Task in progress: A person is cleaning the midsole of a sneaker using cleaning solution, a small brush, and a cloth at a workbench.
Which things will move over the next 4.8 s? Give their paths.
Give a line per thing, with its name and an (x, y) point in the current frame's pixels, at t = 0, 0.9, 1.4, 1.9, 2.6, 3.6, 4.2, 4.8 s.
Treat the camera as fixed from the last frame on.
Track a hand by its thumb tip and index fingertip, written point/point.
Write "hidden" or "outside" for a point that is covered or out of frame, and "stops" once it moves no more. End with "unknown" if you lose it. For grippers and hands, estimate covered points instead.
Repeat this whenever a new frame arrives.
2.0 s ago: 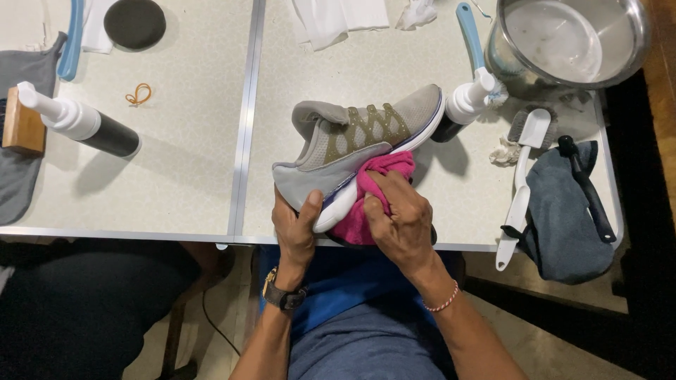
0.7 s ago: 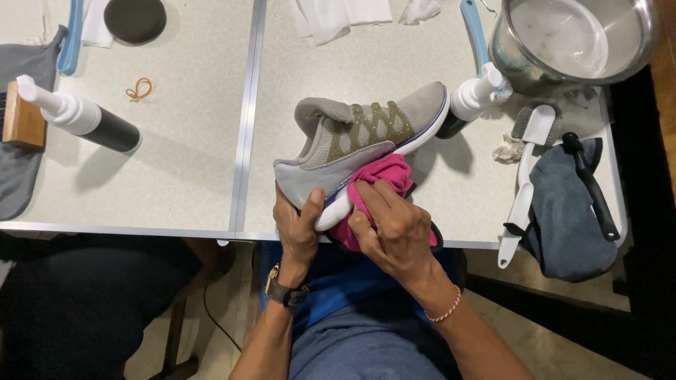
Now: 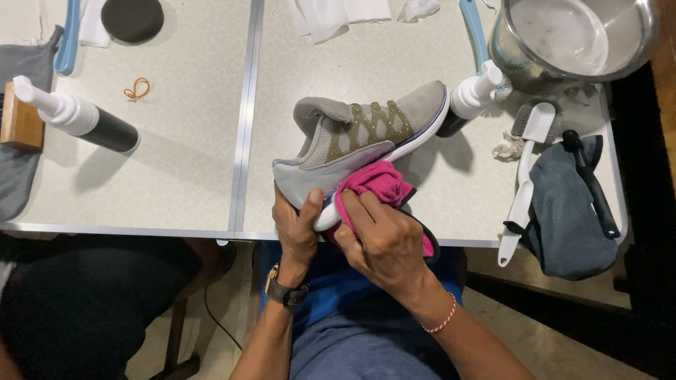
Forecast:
pink cloth with black trim: (380, 198) (384, 203) (369, 211) (376, 221) (354, 217) (385, 189) (340, 235) (377, 189)
left hand: (320, 195)/(294, 161) (321, 197)/(293, 163) (319, 193)/(295, 162) (324, 196)/(299, 164) (310, 189)/(295, 161) (312, 186)/(299, 158) (304, 179)/(300, 153) (309, 176)/(304, 150)
right hand: (348, 217)/(341, 192) (341, 221)/(338, 196) (328, 233)/(325, 209) (348, 258)/(338, 243) (344, 226)/(338, 212) (401, 174)/(401, 161) (317, 257)/(303, 245) (390, 164)/(391, 158)

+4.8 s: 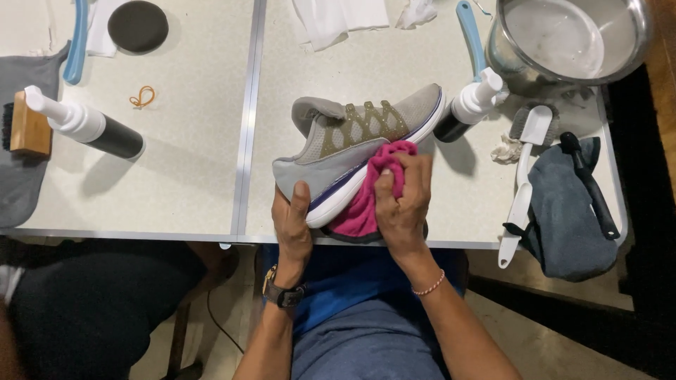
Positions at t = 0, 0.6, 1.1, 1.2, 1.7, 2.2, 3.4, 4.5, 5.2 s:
grey sneaker with white midsole: (354, 146) (357, 148) (359, 148) (355, 147) (358, 149) (358, 149) (350, 151) (347, 166) (345, 157)
pink cloth with black trim: (374, 192) (349, 234) (404, 183) (391, 183) (367, 214) (404, 178) (399, 228) stops
left hand: (307, 180)/(302, 155) (310, 181)/(307, 156) (309, 185)/(302, 161) (308, 184)/(300, 158) (309, 182)/(303, 156) (310, 185)/(303, 158) (273, 157)/(273, 157) (282, 193)/(277, 145) (343, 209)/(293, 112)
right hand: (386, 167)/(387, 162) (312, 246)/(306, 237) (433, 163)/(424, 156) (406, 163)/(403, 156) (330, 232)/(328, 222) (428, 154)/(423, 147) (422, 188)/(427, 143) (429, 194)/(427, 167) (455, 175)/(451, 150)

